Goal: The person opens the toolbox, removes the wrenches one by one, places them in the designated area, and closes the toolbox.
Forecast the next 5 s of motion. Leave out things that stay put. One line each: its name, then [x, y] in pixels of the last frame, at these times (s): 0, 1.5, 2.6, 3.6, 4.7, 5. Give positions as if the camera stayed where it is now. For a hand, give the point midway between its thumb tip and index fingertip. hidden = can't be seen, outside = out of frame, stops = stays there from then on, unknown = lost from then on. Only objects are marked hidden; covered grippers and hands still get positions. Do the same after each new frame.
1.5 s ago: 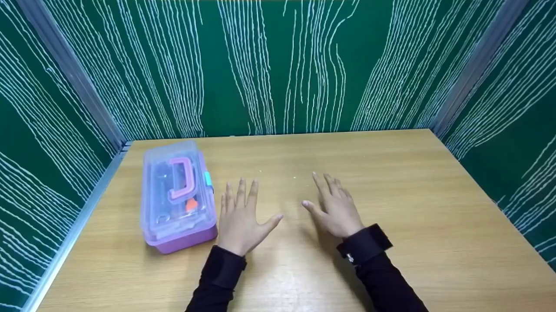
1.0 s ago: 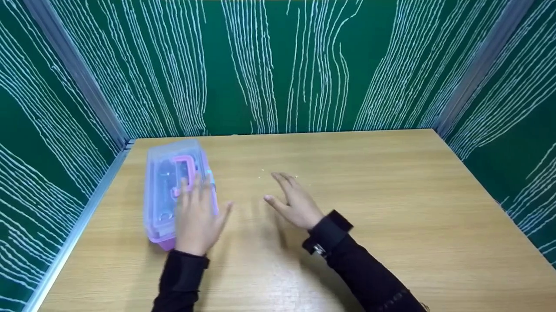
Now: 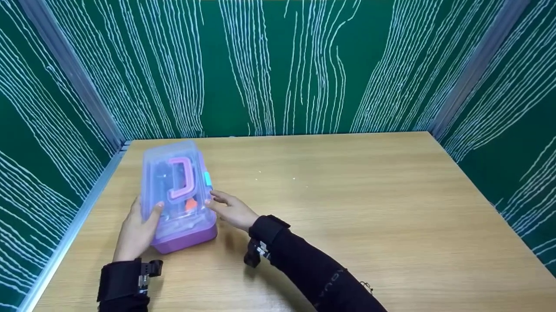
purple toolbox with clear lid: [179, 198] [216, 197] [274, 205] [289, 211] stops
left hand: [161, 194] [199, 192] [266, 201] [280, 210] [323, 229] [323, 228]
right hand: [219, 194] [252, 198] [315, 215] [339, 223] [330, 194] [329, 199]

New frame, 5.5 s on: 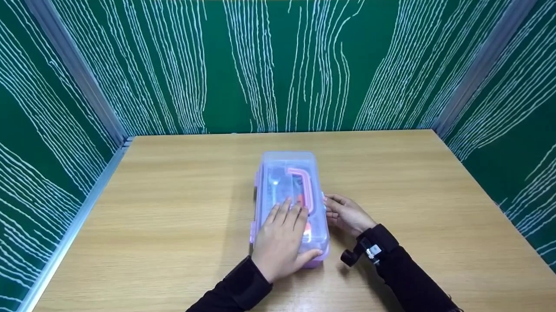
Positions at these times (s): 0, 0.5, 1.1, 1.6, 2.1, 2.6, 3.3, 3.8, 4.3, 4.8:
right hand: [331, 198] [332, 197] [333, 196] [334, 195] [335, 192] [343, 192] [340, 203] [332, 207] stops

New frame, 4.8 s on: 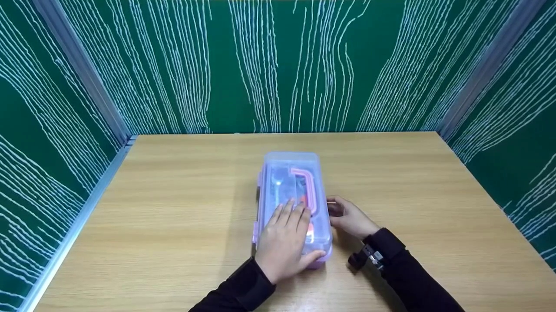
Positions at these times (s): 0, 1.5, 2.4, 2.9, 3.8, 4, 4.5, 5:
purple toolbox with clear lid: [294, 210] [294, 210] [291, 208] [289, 207] [287, 208] [280, 207] [268, 207] [260, 209]
left hand: [328, 227] [342, 238] [334, 227] [319, 220] [269, 205] [250, 203] [212, 206] [197, 222]

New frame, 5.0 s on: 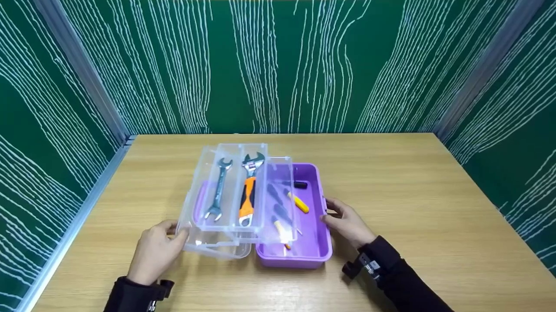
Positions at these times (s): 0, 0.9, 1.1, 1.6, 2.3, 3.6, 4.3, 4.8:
silver open-ended wrench: [219, 189] [219, 189] [219, 189] [219, 189] [219, 189] [206, 197] [208, 196] [199, 188]
left hand: [197, 222] [196, 246] [196, 246] [191, 227] [209, 174] [223, 190] [222, 193] [220, 186]

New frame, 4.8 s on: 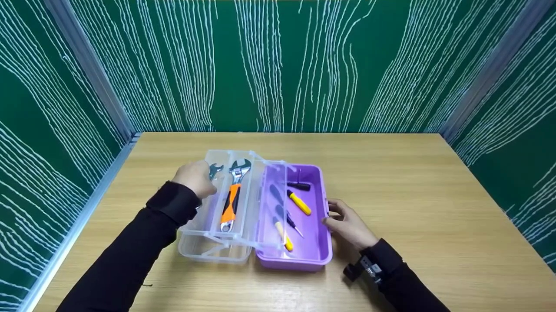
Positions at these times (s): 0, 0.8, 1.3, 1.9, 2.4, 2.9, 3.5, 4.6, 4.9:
silver open-ended wrench: [198, 185] [188, 180] [196, 169] [255, 175] [301, 197] [307, 198] [330, 195] [371, 195] [366, 202]
left hand: [222, 184] [211, 181] [214, 164] [266, 178] [312, 197] [316, 200] [303, 205] [207, 188] [205, 190]
right hand: [334, 209] [333, 209] [342, 199] [333, 188] [311, 198] [312, 202] [336, 195] [377, 192] [374, 199]

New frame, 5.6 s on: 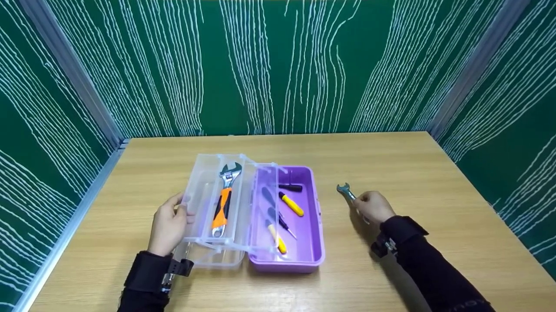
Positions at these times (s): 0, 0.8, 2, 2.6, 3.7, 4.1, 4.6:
left hand: [195, 196] [195, 197] [195, 197] [196, 197] [195, 198] [197, 196] [214, 173]
right hand: [366, 202] [370, 209] [368, 218] [364, 203] [323, 202] stops

